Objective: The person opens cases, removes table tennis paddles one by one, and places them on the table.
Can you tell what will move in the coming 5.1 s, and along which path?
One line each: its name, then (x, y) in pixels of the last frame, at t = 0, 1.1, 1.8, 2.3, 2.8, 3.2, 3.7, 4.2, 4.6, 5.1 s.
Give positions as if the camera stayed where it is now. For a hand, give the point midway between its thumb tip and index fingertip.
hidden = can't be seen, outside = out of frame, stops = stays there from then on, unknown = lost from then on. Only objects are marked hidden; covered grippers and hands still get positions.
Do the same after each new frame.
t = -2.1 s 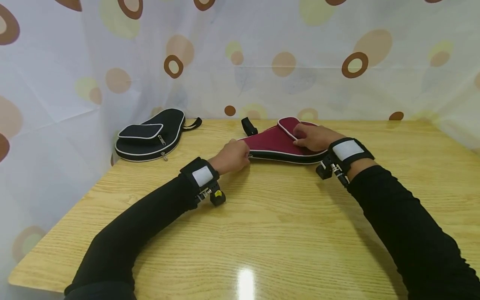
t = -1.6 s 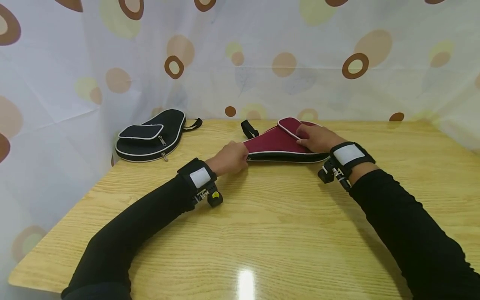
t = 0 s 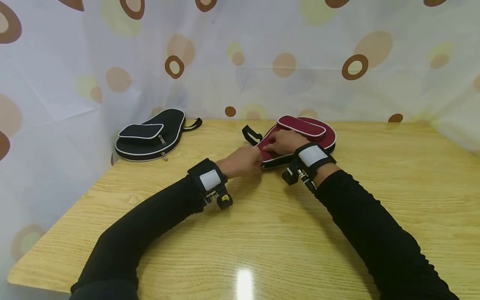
left hand: (262, 169) (262, 170) (262, 170) (263, 170) (266, 169) (267, 168) (272, 172) stops
right hand: (271, 146) (275, 148) (280, 147) (282, 149) (286, 150) (286, 149) (291, 152) (292, 153) (309, 140) (325, 134)

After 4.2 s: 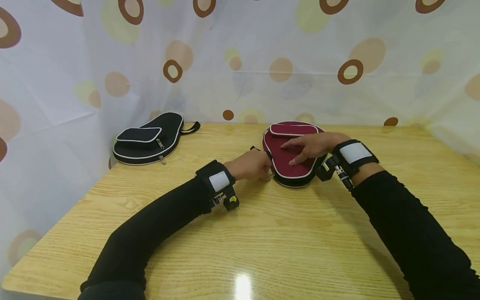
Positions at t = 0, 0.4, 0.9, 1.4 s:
maroon paddle case: (293, 151) (292, 151) (293, 152) (285, 143)
left hand: (270, 177) (271, 177) (272, 178) (266, 166)
right hand: (289, 156) (306, 144) (322, 137) (299, 106)

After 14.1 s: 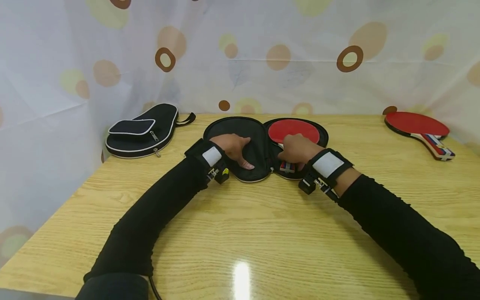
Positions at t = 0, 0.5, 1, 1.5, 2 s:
red table tennis paddle: (293, 135) (299, 135) (311, 119) (349, 117) (364, 133)
right hand: (287, 158) (299, 150) (319, 134) (352, 130) (371, 142)

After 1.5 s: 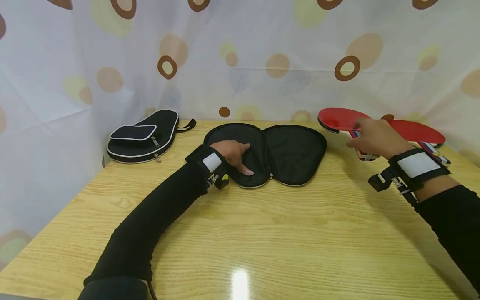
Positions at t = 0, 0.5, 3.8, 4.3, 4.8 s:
red table tennis paddle: (347, 124) (362, 140) hidden hidden (364, 134)
right hand: (350, 137) (369, 149) unknown

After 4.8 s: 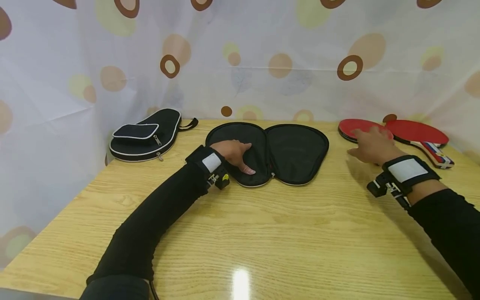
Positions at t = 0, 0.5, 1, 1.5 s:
left hand: (257, 158) (244, 155) (243, 154) (239, 121)

